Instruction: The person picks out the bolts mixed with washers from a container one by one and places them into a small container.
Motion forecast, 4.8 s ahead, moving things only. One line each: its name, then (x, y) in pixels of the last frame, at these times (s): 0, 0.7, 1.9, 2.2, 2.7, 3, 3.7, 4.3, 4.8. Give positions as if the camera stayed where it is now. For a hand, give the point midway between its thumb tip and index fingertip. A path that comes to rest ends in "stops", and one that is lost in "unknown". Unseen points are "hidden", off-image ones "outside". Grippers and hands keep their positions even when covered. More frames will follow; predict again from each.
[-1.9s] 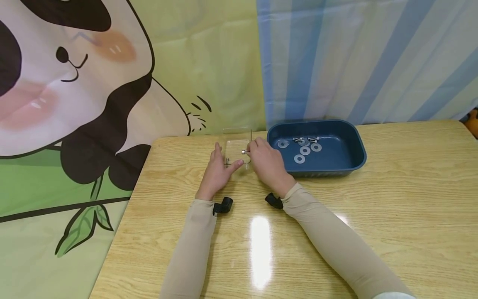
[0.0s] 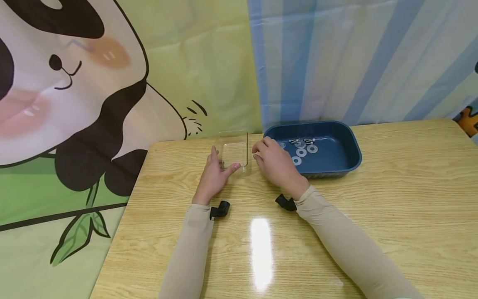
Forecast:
right hand: (252, 155) (268, 150) (293, 142) (298, 141) (305, 141) (309, 140) (310, 142) (312, 144) (314, 148)

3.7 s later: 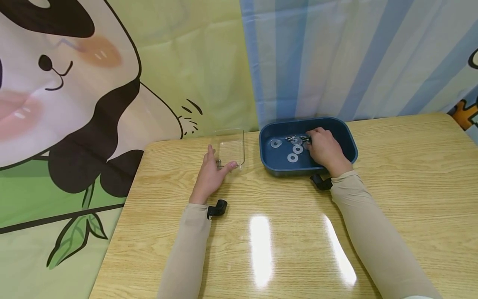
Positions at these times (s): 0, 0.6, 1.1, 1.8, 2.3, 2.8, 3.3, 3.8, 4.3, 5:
silver hex bolt: (305, 138) (306, 138) (307, 143) (310, 145) (309, 142) (307, 139) (303, 137) (296, 135) (289, 136) (277, 140)
right hand: (306, 139) (308, 141) (310, 145) (312, 146) (311, 144) (307, 142) (305, 138) (297, 137) (289, 138) (277, 141)

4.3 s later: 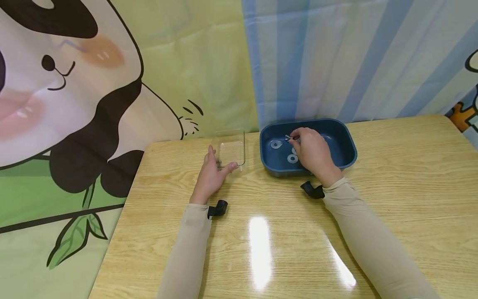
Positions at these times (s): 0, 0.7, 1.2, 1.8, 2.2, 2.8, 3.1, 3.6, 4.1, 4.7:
silver hex bolt: (289, 137) (278, 140) (268, 143) (258, 147) (251, 149) (243, 152) (241, 154) (239, 156) (240, 158) hidden
right hand: (289, 139) (278, 142) (268, 145) (257, 150) (250, 152) (242, 154) (239, 155) stops

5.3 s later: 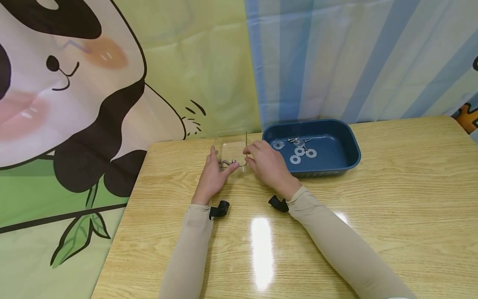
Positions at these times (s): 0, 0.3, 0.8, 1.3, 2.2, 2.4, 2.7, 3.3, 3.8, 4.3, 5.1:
right hand: (243, 157) (248, 155) (257, 151) (268, 149) (285, 147) (289, 147) (294, 146) (301, 146) (303, 148) stops

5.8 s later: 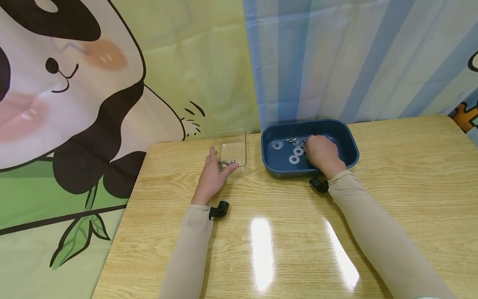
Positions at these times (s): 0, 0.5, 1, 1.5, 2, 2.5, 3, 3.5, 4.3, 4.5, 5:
silver hex bolt: (305, 145) (304, 145) (302, 144) (299, 143) (293, 143) (285, 146) (276, 146) (266, 148) (254, 151) (251, 152) (246, 155)
right hand: (306, 149) (305, 145) (303, 145) (300, 144) (295, 145) (286, 148) (276, 150) (266, 150) (254, 153) (250, 154) (244, 157)

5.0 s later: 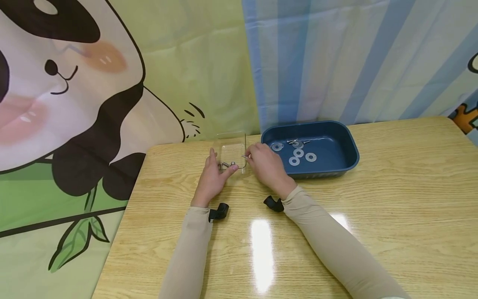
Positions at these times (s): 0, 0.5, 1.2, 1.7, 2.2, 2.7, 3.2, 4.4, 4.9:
silver hex bolt: (246, 156) (244, 158) (243, 163) stops
right hand: (244, 158) (243, 159) (242, 160) (245, 157) (254, 150) (265, 145) (279, 142) (301, 144) (303, 143)

